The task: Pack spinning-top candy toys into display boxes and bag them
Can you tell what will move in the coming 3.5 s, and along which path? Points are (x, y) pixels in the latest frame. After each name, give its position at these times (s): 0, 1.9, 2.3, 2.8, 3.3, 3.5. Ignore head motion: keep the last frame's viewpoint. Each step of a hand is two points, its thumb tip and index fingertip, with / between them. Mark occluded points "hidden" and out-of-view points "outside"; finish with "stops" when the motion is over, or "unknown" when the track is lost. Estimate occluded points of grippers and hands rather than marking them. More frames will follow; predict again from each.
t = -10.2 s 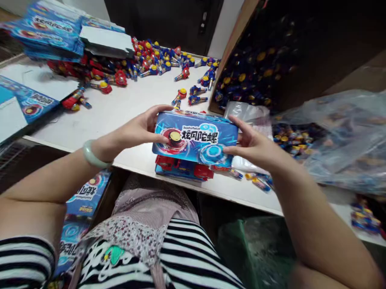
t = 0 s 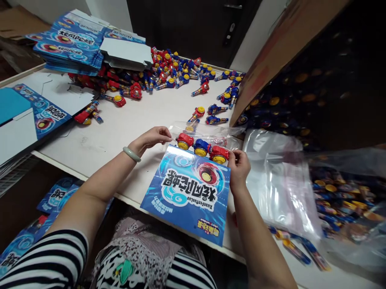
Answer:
clear plastic bag: (202, 138) (192, 164) (184, 169) (179, 176) (176, 195) (174, 199)
right hand: (230, 152)/(229, 153) (211, 212)/(206, 208) (212, 206)/(209, 207) (207, 227)/(200, 226) (201, 250)/(198, 243) (188, 241)/(201, 224)

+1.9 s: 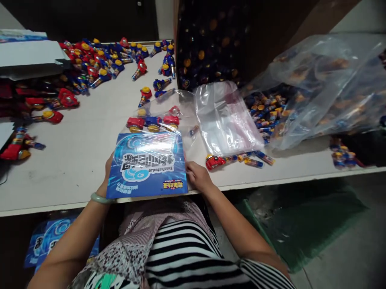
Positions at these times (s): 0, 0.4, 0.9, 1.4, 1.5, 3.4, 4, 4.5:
clear plastic bag: (156, 138) (148, 145) (148, 153) (154, 171) (152, 174) (102, 218) (127, 209) (147, 189)
right hand: (187, 167)/(183, 167) (185, 162)/(184, 165) (187, 179)/(182, 181) (188, 197)/(184, 194) (177, 198)/(182, 180) (99, 251)/(101, 238) unknown

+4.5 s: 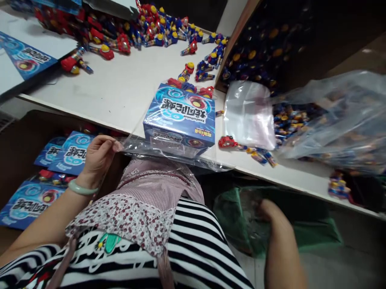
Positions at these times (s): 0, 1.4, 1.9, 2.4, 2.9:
blue display box filled with spinning-top toys: (181, 119) (181, 119) (182, 115) (186, 110) (29, 104)
clear plastic bag: (178, 128) (179, 122) (182, 117) (187, 110) (48, 89)
left hand: (112, 142)/(113, 141) (139, 134)/(136, 133) unknown
right hand: (245, 177)/(246, 178) (202, 153)/(203, 152) (199, 134)/(201, 135) unknown

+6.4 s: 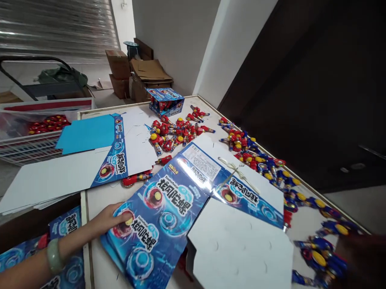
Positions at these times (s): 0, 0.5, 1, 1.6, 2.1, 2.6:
stack of flat blue box blanks: (199, 210) (188, 207) (180, 198) (189, 207) (189, 207) (194, 209)
beige tie string: (236, 173) (236, 173) (236, 173) (236, 179) (380, 275) (151, 177)
left hand: (133, 213)/(136, 209) (128, 207)/(130, 201) (127, 197)/(127, 188) (232, 204)/(231, 185) (231, 192)/(230, 190) (164, 212)/(163, 233)

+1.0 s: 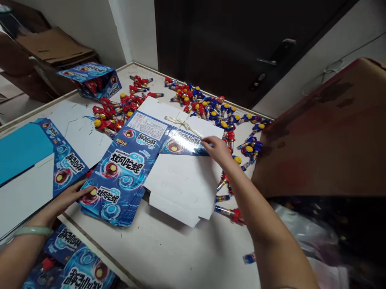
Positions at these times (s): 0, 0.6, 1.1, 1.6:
stack of flat blue box blanks: (154, 161) (157, 161) (157, 161) (162, 160)
beige tie string: (184, 126) (184, 122) (260, 131) (99, 151)
left hand: (95, 180)/(94, 175) (184, 140)/(181, 128) (180, 132)/(180, 131) (124, 169)/(133, 184)
right hand: (203, 142)/(201, 143) (193, 117)/(191, 115) unknown

